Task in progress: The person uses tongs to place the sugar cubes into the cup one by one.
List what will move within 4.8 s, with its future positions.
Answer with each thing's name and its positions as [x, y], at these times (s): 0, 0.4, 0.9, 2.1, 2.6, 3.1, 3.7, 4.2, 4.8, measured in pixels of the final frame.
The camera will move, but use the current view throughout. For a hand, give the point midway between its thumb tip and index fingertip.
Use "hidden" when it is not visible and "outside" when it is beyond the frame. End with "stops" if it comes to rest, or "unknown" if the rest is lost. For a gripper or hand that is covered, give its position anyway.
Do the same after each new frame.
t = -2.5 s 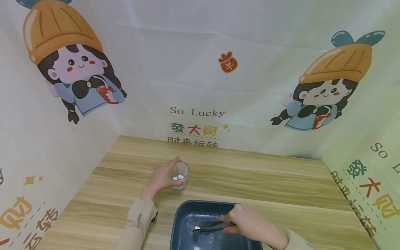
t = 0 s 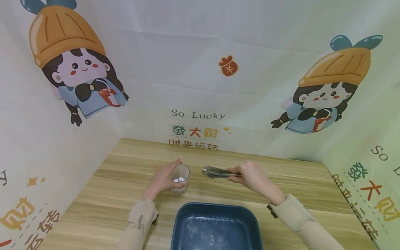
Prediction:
metal tongs: [222, 173] [212, 169] [201, 171] [199, 170] [205, 170] [220, 170] [241, 177] [251, 180] [255, 188]
white sugar cube: [204, 171] [195, 168] [184, 170] [176, 178] stops
right hand: [220, 171] [211, 168] [201, 168] [198, 168] [206, 171] [220, 171] [238, 172] [247, 175] [251, 182]

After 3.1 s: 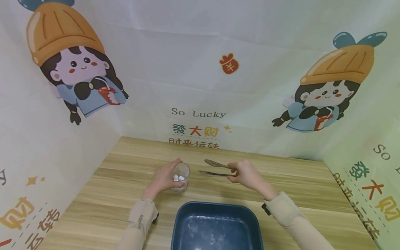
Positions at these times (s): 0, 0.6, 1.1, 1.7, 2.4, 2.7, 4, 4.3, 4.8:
metal tongs: [220, 169] [242, 176] [252, 179] [256, 187] [252, 192] [250, 190] [227, 184] [224, 184] [223, 184]
left hand: [181, 168] [181, 168] [181, 169] [181, 168] [187, 179] [190, 184] stops
right hand: [220, 170] [239, 171] [248, 174] [252, 181] [249, 186] [247, 185] [224, 172] [220, 173] [218, 173]

